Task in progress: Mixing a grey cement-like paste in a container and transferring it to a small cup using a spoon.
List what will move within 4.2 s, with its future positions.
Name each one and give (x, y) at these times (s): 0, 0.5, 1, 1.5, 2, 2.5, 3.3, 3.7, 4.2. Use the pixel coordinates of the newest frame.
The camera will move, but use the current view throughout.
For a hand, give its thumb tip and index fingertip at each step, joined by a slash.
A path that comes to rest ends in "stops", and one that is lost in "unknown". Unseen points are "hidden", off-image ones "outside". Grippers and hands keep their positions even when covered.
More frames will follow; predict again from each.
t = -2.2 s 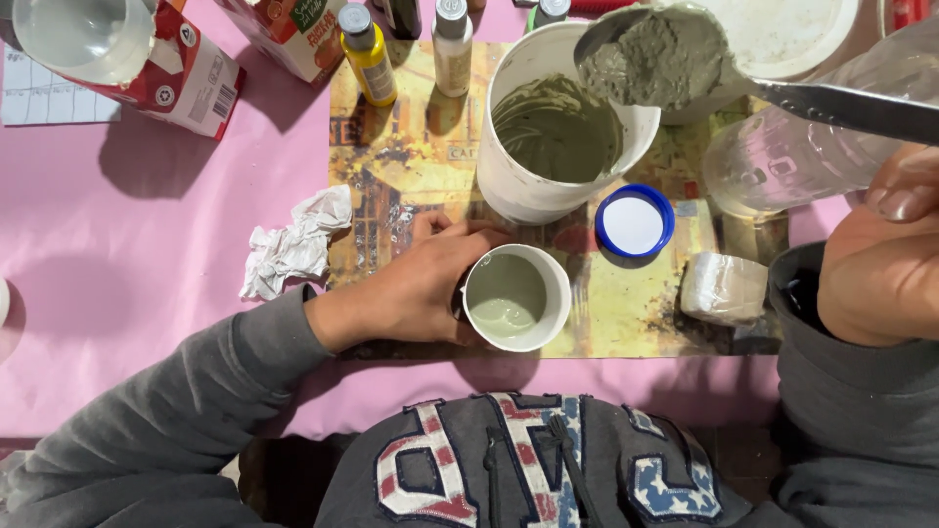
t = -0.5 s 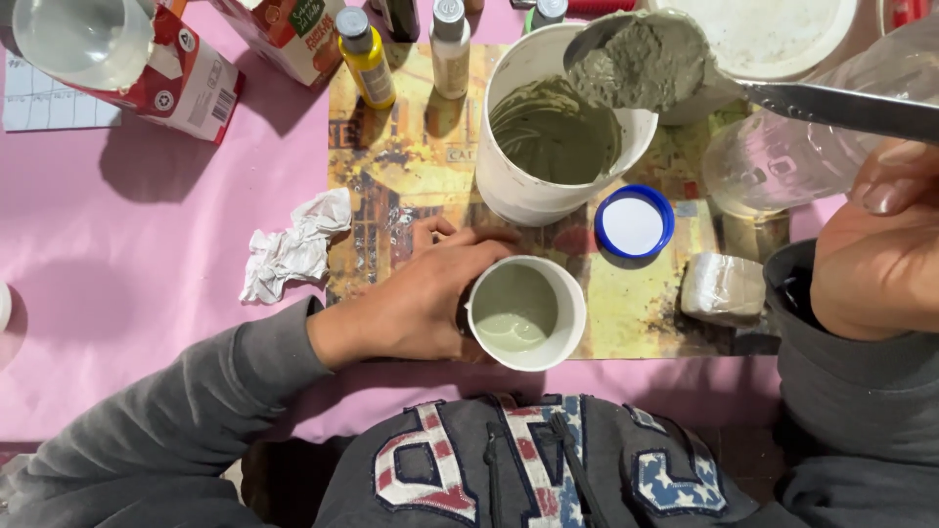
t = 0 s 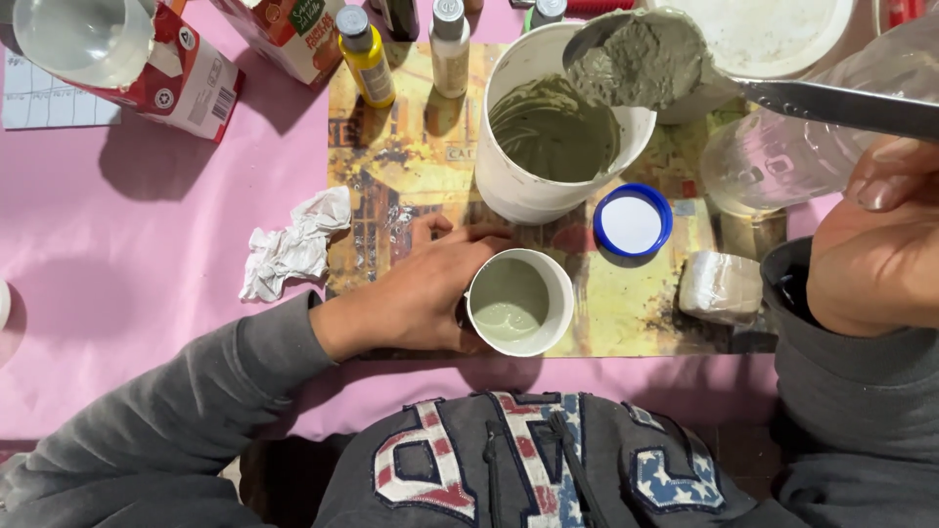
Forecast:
metal spoon: (731, 85) (728, 85) (727, 86) (713, 80) (664, 121) (666, 179) (594, 229) (621, 213) (651, 163)
white mixing container with grey paste: (562, 128) (562, 128) (562, 128) (562, 128) (574, 106) (584, 158) (586, 151) (585, 145) (562, 121)
left hand: (484, 355)/(526, 269) (488, 365)/(523, 248) (496, 351)/(532, 275) (480, 363)/(511, 240) (563, 229)/(516, 47) (557, 212)/(524, 92) (558, 212)/(530, 97) (559, 213)/(527, 92) (544, 187)/(498, 65)
right hand: outside/(874, 193) outside/(870, 190) outside/(869, 189) outside/(882, 128) (767, 95)/(727, 103) (731, 198)/(720, 173) (649, 268)/(642, 240) (675, 251)/(658, 226) (746, 167)/(703, 154)

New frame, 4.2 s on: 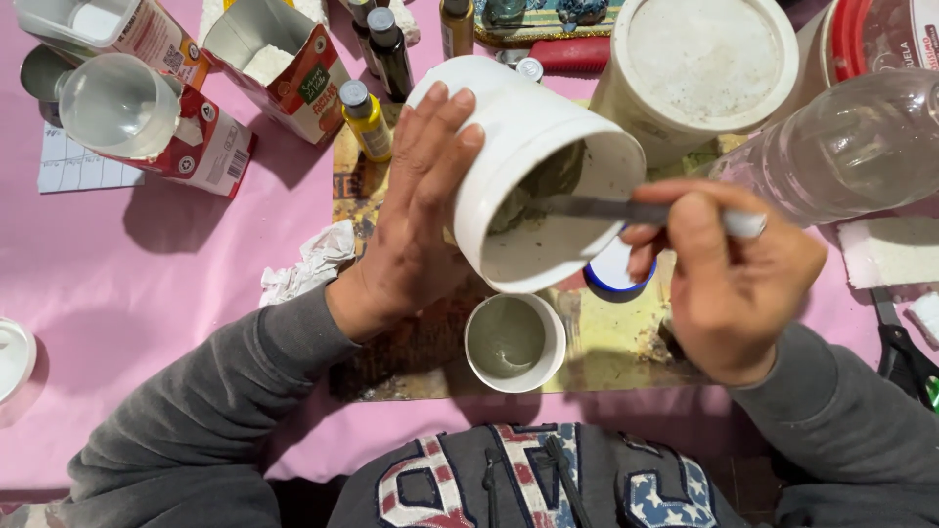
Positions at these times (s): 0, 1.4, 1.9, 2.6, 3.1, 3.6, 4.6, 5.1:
small white cup: (515, 342) (515, 342) (515, 342) (501, 326) (498, 318) (492, 317) (491, 314) (498, 316)
metal spoon: (609, 210) (696, 144) (685, 199) (671, 262) (586, 349) (556, 354) (544, 348) (537, 340)
white mixing container with grey paste: (531, 176) (521, 158) (512, 156) stops
left hand: (523, 230)/(472, 136) (529, 247)/(476, 115) (446, 353)/(432, 250) (507, 370)/(499, 273) (507, 376)/(498, 280) (500, 375)/(497, 282) (502, 373)/(497, 284) (506, 366)/(494, 287)
right hand: (685, 212)/(652, 201) (908, 104)/(845, 145) unknown

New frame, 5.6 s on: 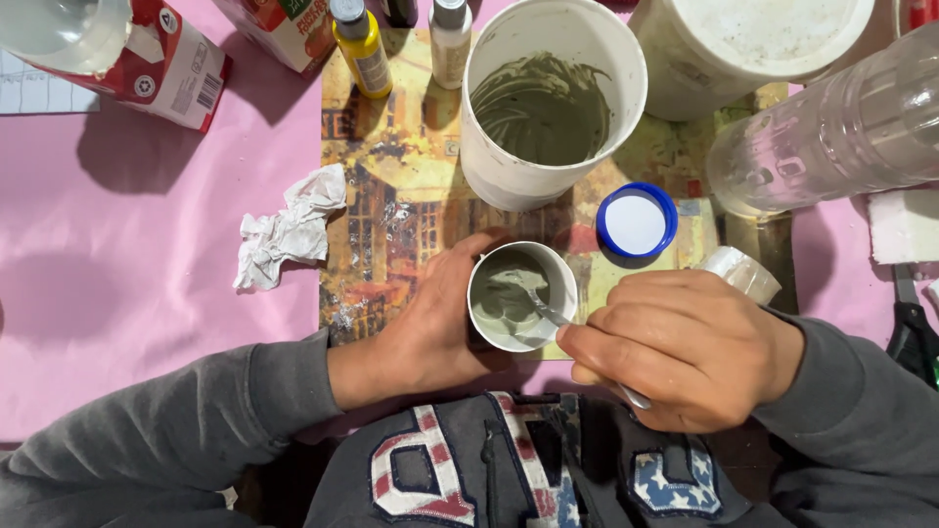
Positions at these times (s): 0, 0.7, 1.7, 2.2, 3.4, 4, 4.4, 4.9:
small white cup: (522, 296) (525, 298) (525, 297) (527, 297) (526, 299) (524, 305) (539, 316) (545, 327)
metal spoon: (555, 317) (559, 321) (564, 330) (559, 318) (557, 315) (708, 233) (758, 89) (713, 63)
left hand: (519, 349)/(512, 245) (523, 342)/(511, 251) (523, 342)/(511, 253) (526, 343)/(514, 253) (525, 346)/(517, 255) (520, 347)/(512, 248) (531, 380)/(533, 277) (527, 383)/(540, 277)
right hand: (589, 364)/(578, 331) (584, 371)/(576, 334) (586, 382)/(580, 342) (591, 372)/(584, 336) (588, 375)/(579, 335) outside/(890, 203) outside/(936, 102) (930, 79)/(859, 103)

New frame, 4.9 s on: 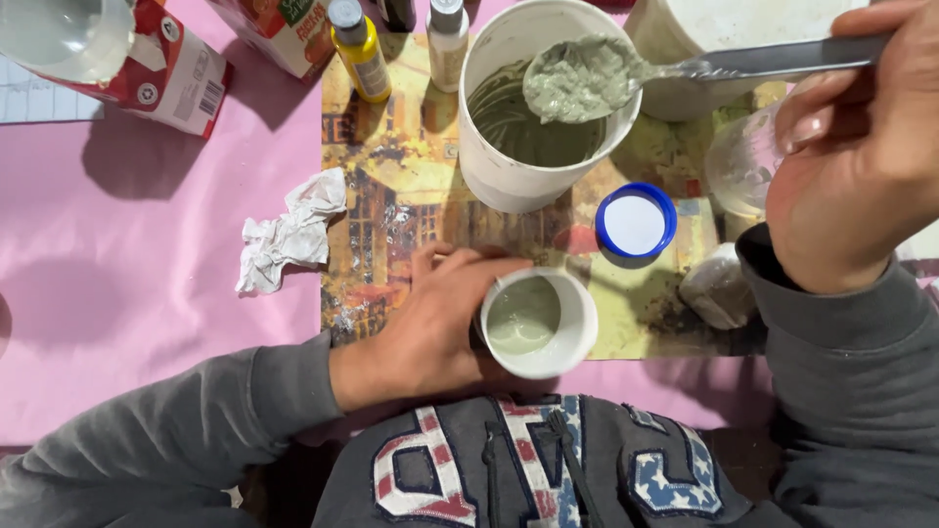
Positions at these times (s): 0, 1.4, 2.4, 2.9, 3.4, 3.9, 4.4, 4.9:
small white cup: (538, 323) (523, 303) (523, 303) (527, 295) (532, 297) (537, 299) (536, 296) (527, 283)
metal spoon: (690, 67) (597, 125) stops
left hand: (524, 378)/(533, 275) (508, 359)/(519, 254) (510, 358)/(524, 260) (513, 351)/(507, 238) (516, 348)/(513, 240) (511, 351)/(509, 237) (512, 348)/(510, 246) (509, 330)/(517, 246)
right hand: (887, 76)/(825, 101) (514, 456)/(545, 429) (522, 477)/(557, 427) stops

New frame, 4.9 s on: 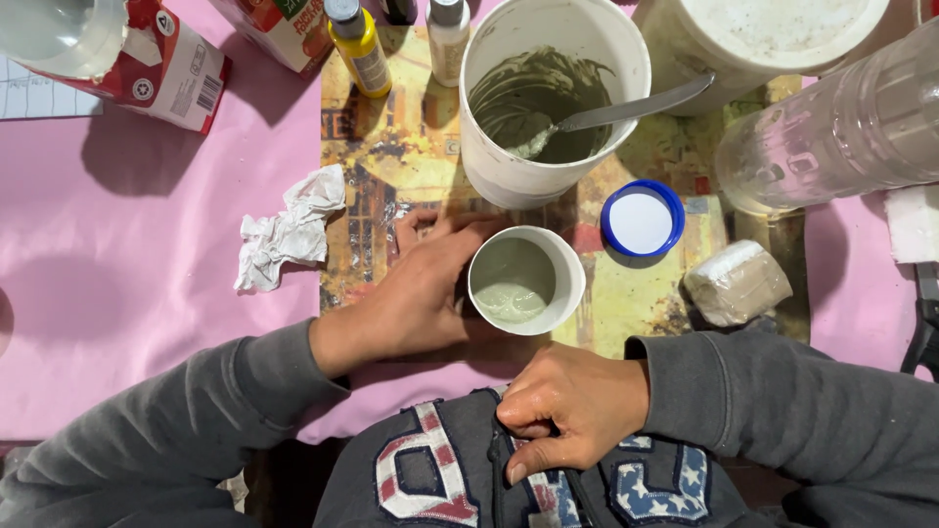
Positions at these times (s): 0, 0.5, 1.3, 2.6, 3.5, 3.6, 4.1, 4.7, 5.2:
small white cup: (527, 280) (530, 290) (527, 295) (527, 292) (528, 294) (527, 295) (527, 295) (534, 323) (534, 315)
left hand: (506, 329)/(517, 241) (507, 338)/(520, 249) (502, 337)/(518, 249) (507, 343)/(513, 258) (508, 346)/(516, 258) (504, 345)/(512, 262) (508, 361)/(515, 236) (513, 349)/(525, 250) (516, 371)/(527, 255)

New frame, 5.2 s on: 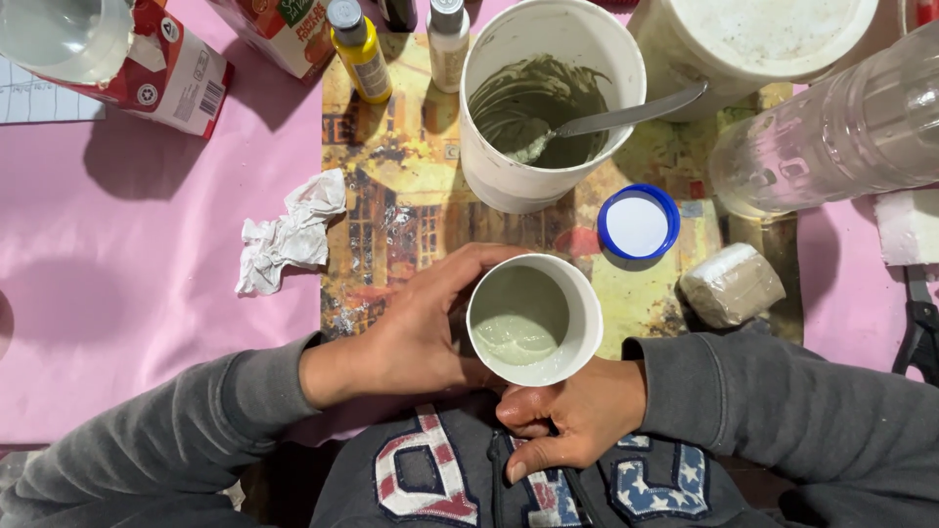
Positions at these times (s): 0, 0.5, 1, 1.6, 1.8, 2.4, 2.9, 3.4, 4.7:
small white cup: (534, 320) (532, 296) (518, 280) (518, 286) (520, 288) (516, 283) (517, 277) (239, 183) (138, 179)
red carton with clear plastic cup in its top: (123, 54) (123, 54) (123, 54) (123, 54) (123, 54) (123, 54) (123, 54) (123, 54) (81, 5)
left hand: (517, 376)/(527, 261) (512, 363)/(522, 252) (498, 330)/(504, 225) (512, 344)/(512, 243) (512, 342)/(513, 244) (512, 345)/(513, 235) (513, 340)/(507, 233) (319, 260)/(222, 152) (110, 50)/outside

